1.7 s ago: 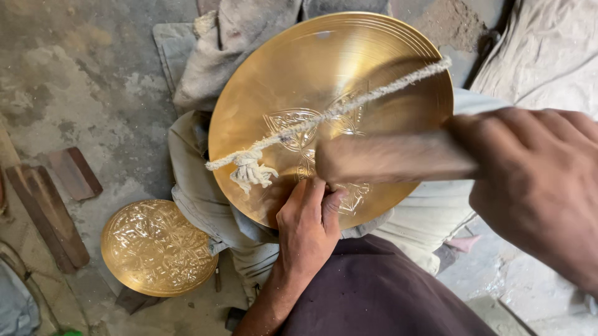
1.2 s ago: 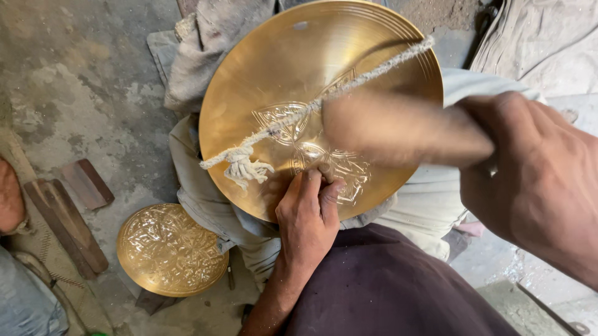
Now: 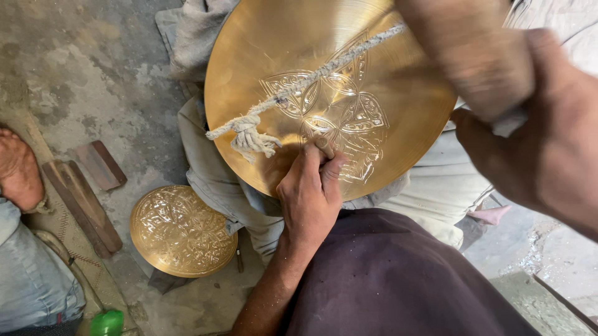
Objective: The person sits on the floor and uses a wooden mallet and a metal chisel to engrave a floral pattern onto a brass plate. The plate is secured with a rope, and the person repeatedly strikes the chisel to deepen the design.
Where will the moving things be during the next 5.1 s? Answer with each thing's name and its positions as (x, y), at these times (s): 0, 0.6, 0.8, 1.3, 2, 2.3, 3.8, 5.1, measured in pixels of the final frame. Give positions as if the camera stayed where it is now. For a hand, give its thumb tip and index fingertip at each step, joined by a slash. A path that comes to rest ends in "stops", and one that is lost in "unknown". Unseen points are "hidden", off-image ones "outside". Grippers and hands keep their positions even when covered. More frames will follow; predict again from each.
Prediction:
wooden mallet stick: (472, 51) (415, 68) (470, 28) (446, 31) (405, 94) (430, 62) (417, 108) (544, 117)
metal chisel: (324, 147) (326, 149) (326, 148) (325, 150) (326, 151) (326, 152) (328, 150) (244, 191)
left hand: (343, 155)/(329, 151) (345, 157)/(329, 154) (343, 157)/(328, 150) (343, 157)/(328, 156) (343, 158)/(328, 154) (341, 159)/(327, 151) (342, 158)/(328, 140) (262, 188)/(251, 184)
right hand: (461, 114)/(471, 69) (468, 95)/(448, 39) (468, 83)/(449, 49) (476, 86)/(453, 30) (478, 99)/(455, 55) (471, 107)/(458, 74) (481, 114)/(455, 76) (491, 161)/(523, 138)

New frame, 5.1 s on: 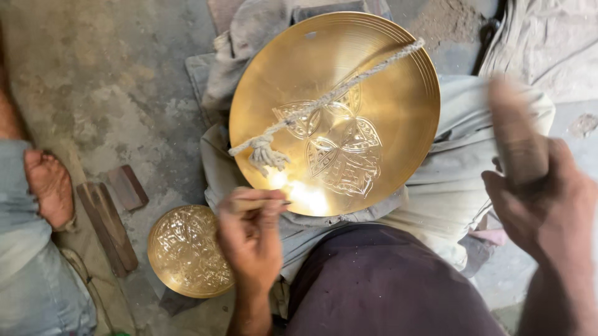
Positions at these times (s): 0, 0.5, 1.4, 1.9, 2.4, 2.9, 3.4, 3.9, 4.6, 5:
wooden mallet stick: (517, 135) (433, 214) (433, 214) (433, 214) (444, 196) (501, 129) (452, 139) (509, 105) (400, 158) (533, 88)
metal chisel: (259, 203) (253, 230) (238, 244) (237, 251) (308, 158) (369, 146) (374, 149) (322, 167) (323, 173) (370, 154)
left hand: (275, 201)/(266, 197) (272, 231)/(256, 220) (251, 241)/(239, 233) (246, 249)/(235, 241) (332, 169)/(317, 151) (370, 166)/(372, 137) (373, 170)/(373, 142) (344, 171)/(327, 168) (343, 174)/(326, 168) (376, 175)/(371, 141)
right hand: (482, 177)/(510, 156) (423, 185)/(500, 145) (426, 175)/(490, 142) (478, 114)/(480, 107) (431, 199)/(453, 166) (492, 172)/(518, 133) (498, 154)/(487, 126) (510, 168)/(503, 136) (476, 152)/(454, 123) (508, 199)/(502, 176)

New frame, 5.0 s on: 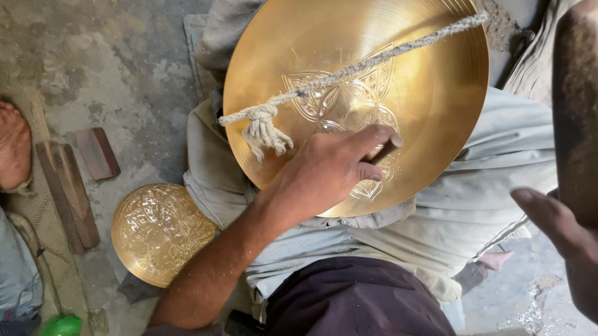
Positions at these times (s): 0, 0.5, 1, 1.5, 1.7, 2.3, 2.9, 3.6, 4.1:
wooden mallet stick: (577, 103) (559, 154) (556, 147) (495, 173) (493, 179) (541, 202) (521, 206) (519, 232) (461, 211)
metal chisel: (385, 151) (395, 161) (392, 166) (388, 171) (390, 172) (391, 177) (394, 179) (396, 184) (392, 185)
left hand: (387, 176)/(389, 137) (383, 178)/(392, 154) (380, 184)/(392, 157) (377, 190)/(388, 164) (377, 190)/(393, 165) (374, 194)/(395, 166) (376, 195)/(399, 168) (375, 198)/(399, 173) (371, 194)/(394, 172)
right hand: (519, 222)/(515, 197) (516, 202)/(532, 173) (511, 196)/(512, 174) (512, 193)/(509, 175) (508, 205)/(504, 191) (495, 216)/(488, 207) (490, 232)/(505, 206) (479, 232)/(496, 216) (486, 241)/(494, 229)

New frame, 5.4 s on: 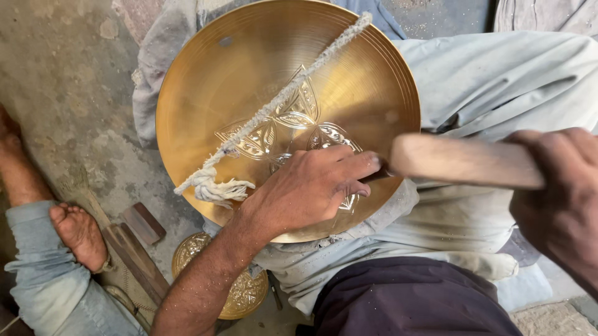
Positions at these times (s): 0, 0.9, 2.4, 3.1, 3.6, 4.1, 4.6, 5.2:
wooden mallet stick: (477, 161) (495, 158) (496, 175) (501, 151) (556, 192) (554, 144) (492, 54) (450, 66)
metal chisel: (378, 174) (379, 174) (387, 173) (387, 169) (392, 168) (296, 169) (307, 173) (304, 171)
left hand: (363, 190)/(376, 163) (364, 191)/(381, 164) (376, 188)/(393, 158) (374, 188)/(387, 156) (375, 185)/(393, 152) (326, 176)/(315, 157) (324, 178)/(305, 168) (323, 177)/(303, 168)
right hand: (516, 188)/(509, 150) (498, 191)/(521, 150) (523, 200)/(525, 190) (526, 192)/(525, 180) (525, 198)/(531, 177) (536, 216)/(530, 197) (516, 134)/(521, 108) (461, 102)/(406, 77)

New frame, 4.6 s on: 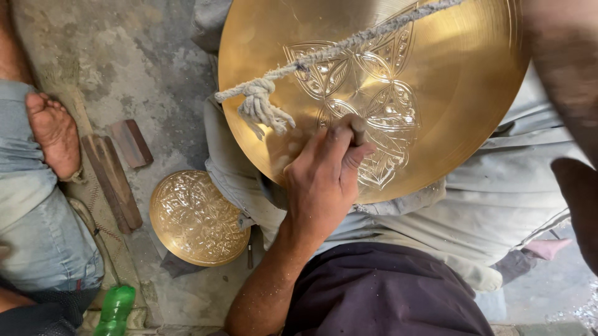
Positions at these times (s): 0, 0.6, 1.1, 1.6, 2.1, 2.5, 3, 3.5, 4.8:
wooden mallet stick: (567, 75) (591, 50) (484, 119) outside (516, 52) (575, 16) (542, 45) (525, 74) (529, 66)
metal chisel: (356, 132) (354, 129) (357, 127) (372, 126) (373, 124) (374, 121) (374, 123) (375, 125) (372, 118)
left hand: (372, 143)/(357, 126) (372, 142)/(354, 125) (373, 139)/(360, 124) (394, 138)/(375, 121) (394, 134)/(377, 127) (392, 133)/(378, 119) (391, 131)/(378, 119) (391, 132)/(379, 117) (390, 131)/(374, 114)
right hand: (558, 163)/(572, 139) (576, 97)/(526, 50) outside/(556, 78) outside/(575, 54) outside/(570, 41) outside/(595, 33) outside/(589, 39) outside outside

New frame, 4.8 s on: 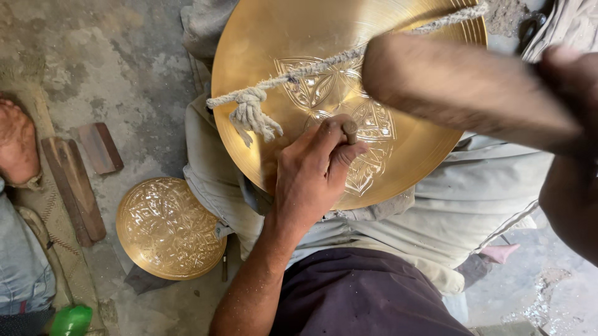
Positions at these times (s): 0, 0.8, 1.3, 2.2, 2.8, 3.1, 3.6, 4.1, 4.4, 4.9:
wooden mallet stick: (477, 93) (444, 101) (463, 100) (440, 107) (559, 63) (527, 42) (378, 81) (374, 89) (354, 50) (261, 107)
metal chisel: (349, 132) (345, 132) (343, 133) (342, 130) (344, 127) (344, 124) (344, 124) (343, 126) (341, 123) (334, 127)
left hand: (365, 144)/(351, 128) (363, 141)/(346, 133) (362, 143)/(345, 134) (357, 140)/(343, 132) (357, 142)/(346, 130) (358, 139)/(344, 131) (360, 139)/(344, 132) (356, 137)/(346, 129) (355, 143)/(346, 129) (324, 150)/(324, 139)
right hand: (566, 136)/(555, 70) (557, 117)/(504, 46) (548, 122)/(537, 66) (533, 112)/(524, 63) (486, 133)/(520, 106) (443, 103)/(481, 59) (459, 98)/(484, 61) (477, 111)/(488, 81) (469, 121)/(499, 93) (420, 235)/(407, 188)

